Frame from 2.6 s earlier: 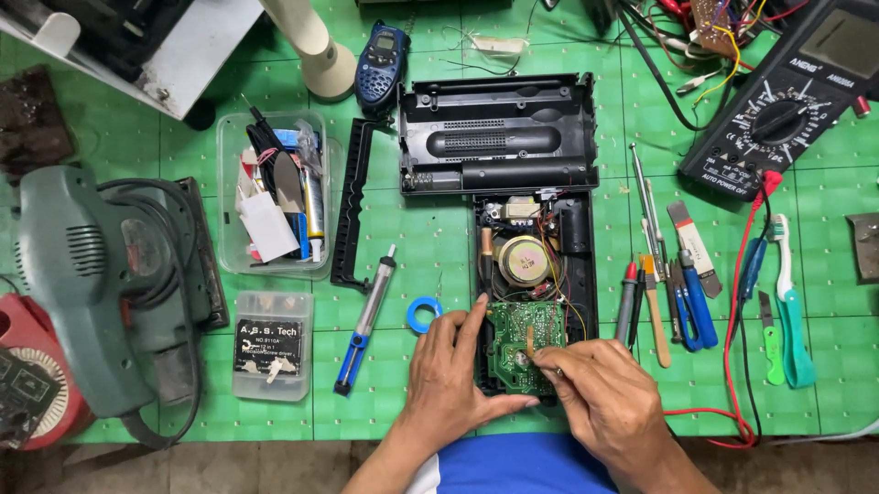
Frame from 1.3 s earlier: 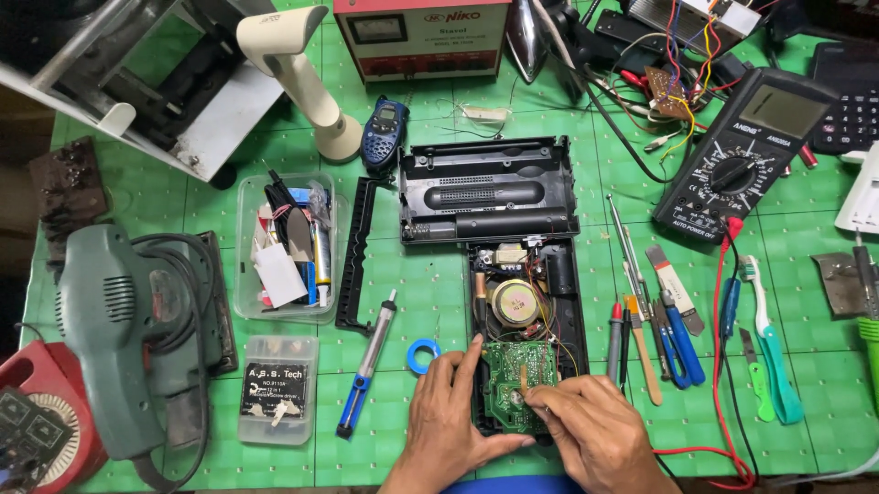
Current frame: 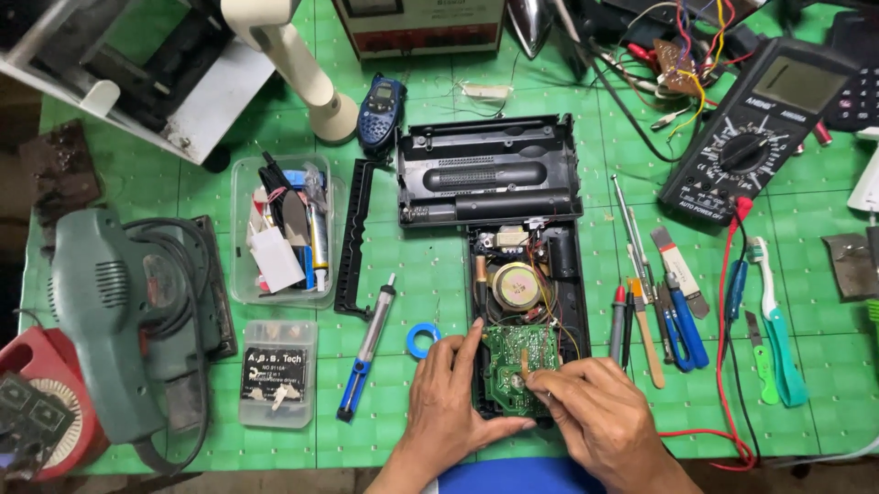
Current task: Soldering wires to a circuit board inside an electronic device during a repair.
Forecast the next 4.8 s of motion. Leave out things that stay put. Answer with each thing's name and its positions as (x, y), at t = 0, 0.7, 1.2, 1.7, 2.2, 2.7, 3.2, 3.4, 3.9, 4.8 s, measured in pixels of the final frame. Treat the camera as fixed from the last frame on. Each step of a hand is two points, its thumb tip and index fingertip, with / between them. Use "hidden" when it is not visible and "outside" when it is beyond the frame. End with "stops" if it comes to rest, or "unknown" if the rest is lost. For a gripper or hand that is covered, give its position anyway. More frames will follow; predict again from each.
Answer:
small metal screwdriver: (540, 391) (558, 384) (550, 388) (543, 391) (544, 387) (609, 313) (602, 259) (600, 260) (575, 268) (591, 261)
right hand: (543, 392)/(533, 379) (555, 386)/(547, 375) (546, 391)/(539, 378) (542, 392)/(533, 380) (547, 390)/(535, 379) (599, 314)/(590, 305) (603, 259)/(597, 249) (598, 261)/(594, 253) (573, 265)/(567, 258) (591, 260)/(584, 254)

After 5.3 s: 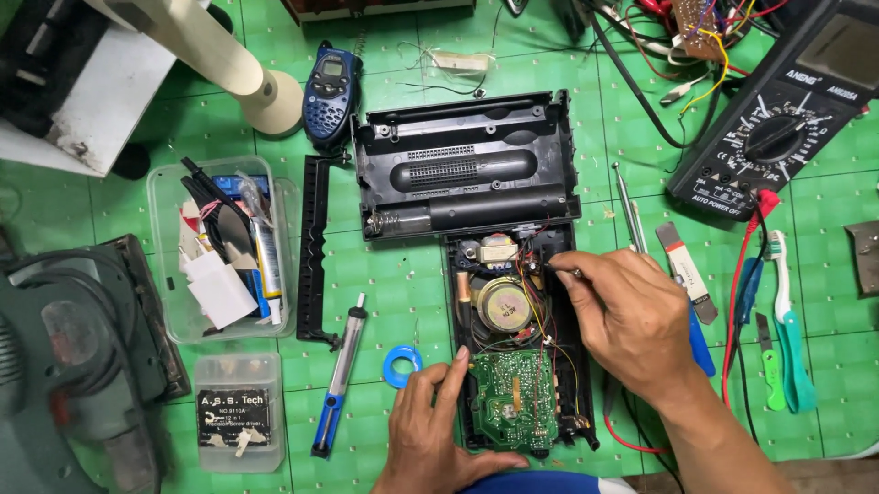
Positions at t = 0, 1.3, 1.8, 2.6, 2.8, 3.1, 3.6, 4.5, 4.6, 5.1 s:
small metal screwdriver: (567, 270) (602, 248) (614, 247) (578, 256) (590, 257) (607, 257) (635, 258) (654, 284) (653, 281) hidden
left hand: (528, 461)/(461, 353) (525, 461)/(456, 352) (527, 459)/(457, 353) (532, 460)/(462, 352) (531, 460)/(461, 352) (530, 458)/(461, 352) (528, 461)/(461, 352) (519, 474)/(455, 369) (475, 433)/(444, 379) (425, 370)/(430, 353)
right hand: (565, 269)/(557, 260) (595, 251)/(588, 243) (611, 247)/(601, 239) (575, 261)/(562, 248) (578, 274)/(536, 247) (574, 285)/(527, 245) (643, 266)/(616, 246) (654, 298)/(670, 273) (659, 300)/(668, 277) (614, 353)/(638, 330)

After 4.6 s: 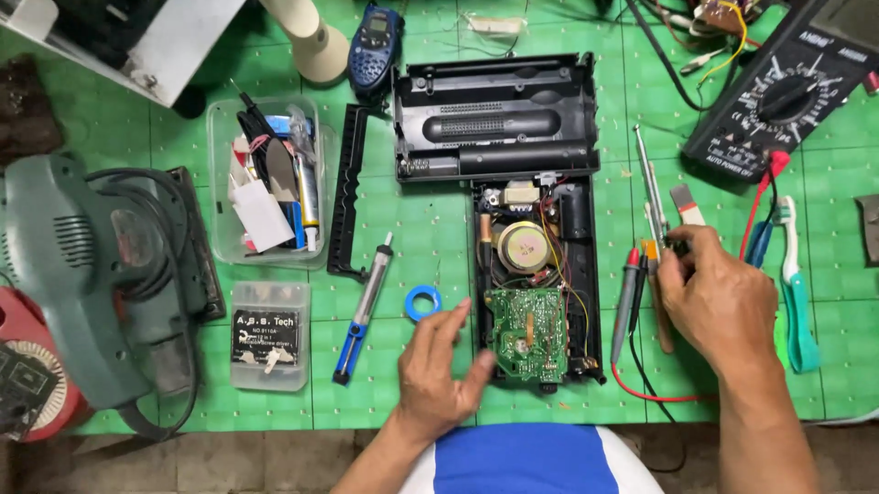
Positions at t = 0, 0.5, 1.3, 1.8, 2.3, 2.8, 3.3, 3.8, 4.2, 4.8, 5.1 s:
black radio back cover: (494, 119) (494, 119) (494, 119) (494, 119) (494, 119) (494, 119) (495, 123) (501, 119) (504, 119) (510, 117) (515, 111)
open radio body with circuit board: (536, 281) (536, 281) (536, 281) (536, 282) (509, 292) (497, 294) stops
blue solder spool: (423, 303) (423, 307) (368, 301) stops
left hand: (490, 353)/(464, 305) (445, 303)/(451, 284) (428, 306)/(422, 288) (476, 294)/(471, 272) (449, 311)/(444, 287) (440, 315)/(435, 287) (436, 309)/(437, 290) (438, 298)/(436, 286) stops
right hand: (670, 256)/(680, 236) (624, 299)/(648, 279) (613, 308)/(610, 276) (596, 318)/(600, 277) (571, 326)/(575, 283) (570, 130)/(576, 95) (500, 76)/(509, 65) (514, 63)/(514, 55) (518, 63)/(518, 57) (530, 61)/(528, 56) (541, 56)/(542, 51)

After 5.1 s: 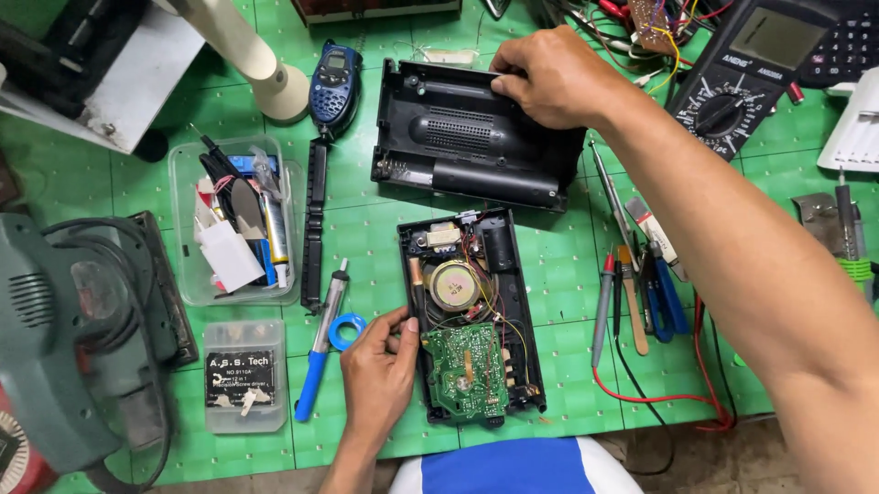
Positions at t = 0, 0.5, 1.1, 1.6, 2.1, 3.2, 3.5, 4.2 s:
black radio back cover: (475, 136) (508, 123) (556, 142) (615, 192) (628, 244) (583, 251) (579, 253) (573, 248)
open radio body with circuit board: (470, 316) (468, 315) (470, 314) (469, 315) (468, 306) (451, 276) stops
left hand: (412, 323)/(409, 312) (410, 323)/(409, 311) (412, 324)/(408, 311) (411, 324)/(410, 312) (410, 317)/(408, 306) (388, 292)/(389, 274) (388, 316)/(384, 285) (392, 324)/(387, 304)
right hand: (494, 84)/(495, 79) (540, 69)/(542, 63) (612, 103)/(612, 97) (690, 180)/(695, 164) (702, 252)/(711, 234) (643, 259)/(649, 243) (637, 259)/(646, 243) (632, 259)/(639, 245)

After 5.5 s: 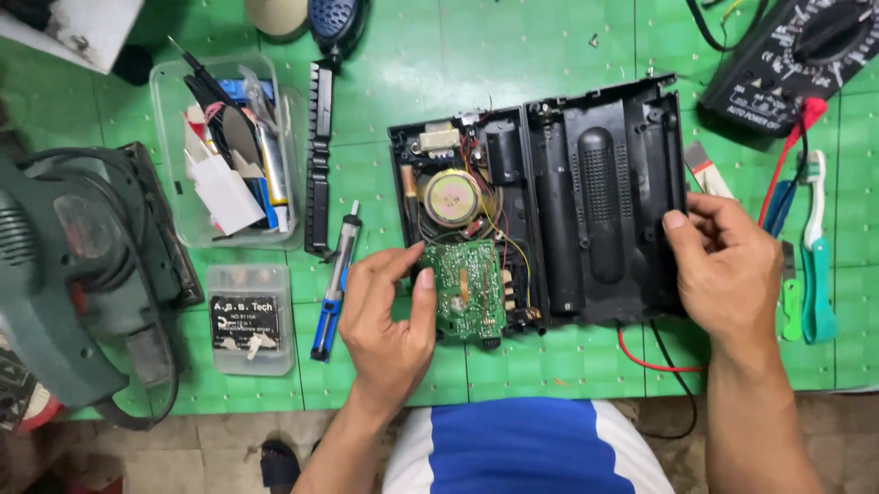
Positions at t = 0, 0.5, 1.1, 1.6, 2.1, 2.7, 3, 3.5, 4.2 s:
left hand: (423, 273)/(417, 248) (444, 265)/(438, 244) (443, 237)/(437, 217) (457, 144)/(442, 117) (498, 113)/(491, 90) (496, 106)/(495, 105) (492, 101)/(493, 99) (480, 94)/(482, 92) (475, 93)/(477, 89)
right hand: (676, 215)/(687, 199) (673, 216)/(687, 199) (673, 221)/(686, 202) (667, 222)/(682, 201) (666, 225)/(681, 200) (675, 224)/(684, 203) (678, 216)/(692, 188) (556, 114)/(571, 95) (555, 102)/(559, 107)

